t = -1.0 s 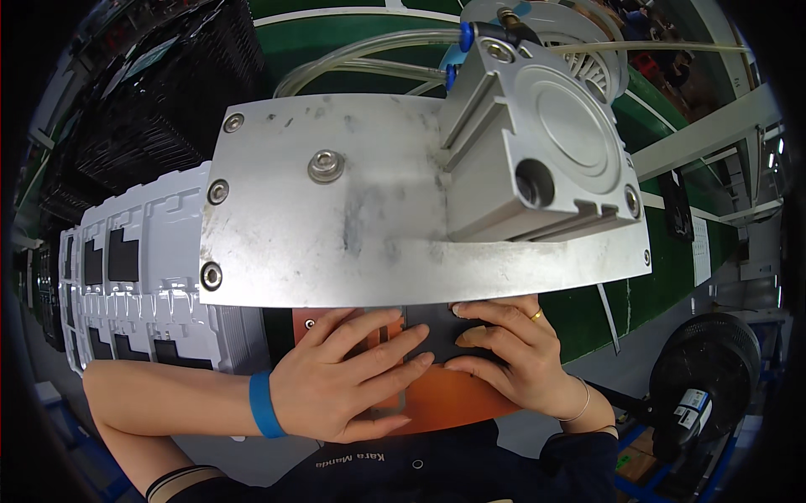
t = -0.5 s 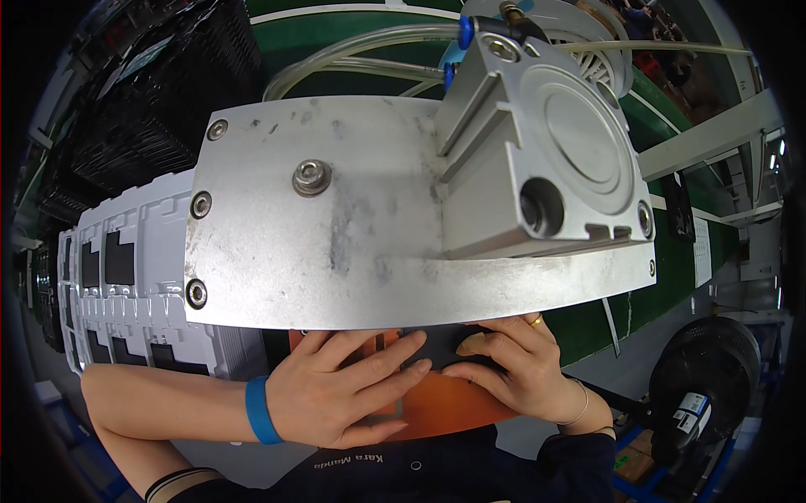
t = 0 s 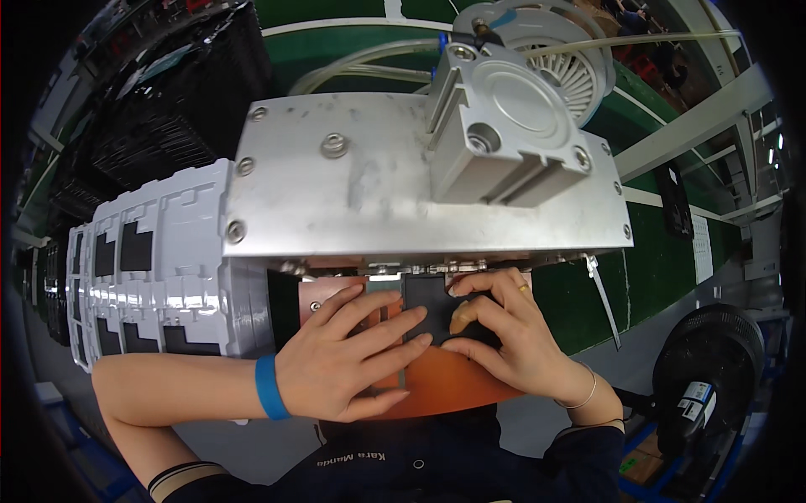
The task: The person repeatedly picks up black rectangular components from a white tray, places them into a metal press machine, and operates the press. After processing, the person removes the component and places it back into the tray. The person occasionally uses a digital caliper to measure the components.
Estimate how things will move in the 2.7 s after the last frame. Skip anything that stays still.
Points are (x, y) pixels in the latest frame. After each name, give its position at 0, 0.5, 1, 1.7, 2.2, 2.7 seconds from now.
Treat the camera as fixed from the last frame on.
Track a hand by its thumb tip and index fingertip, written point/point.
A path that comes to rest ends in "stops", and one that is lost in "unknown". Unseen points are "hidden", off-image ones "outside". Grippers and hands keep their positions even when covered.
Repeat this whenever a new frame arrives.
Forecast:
black rectangular component: (436, 309) (456, 317) (517, 295) (203, 395) (149, 265) (160, 263)
left hand: (396, 392)/(423, 342) (393, 374)/(419, 344) (392, 374)/(414, 357) (199, 320)/(195, 324) (154, 213)/(160, 224) (126, 275)/(124, 264)
right hand: (452, 344)/(462, 323) (469, 348)/(486, 318) (527, 302)/(552, 288) (499, 328)/(503, 309) (500, 304)/(508, 279) (213, 322)/(186, 301)

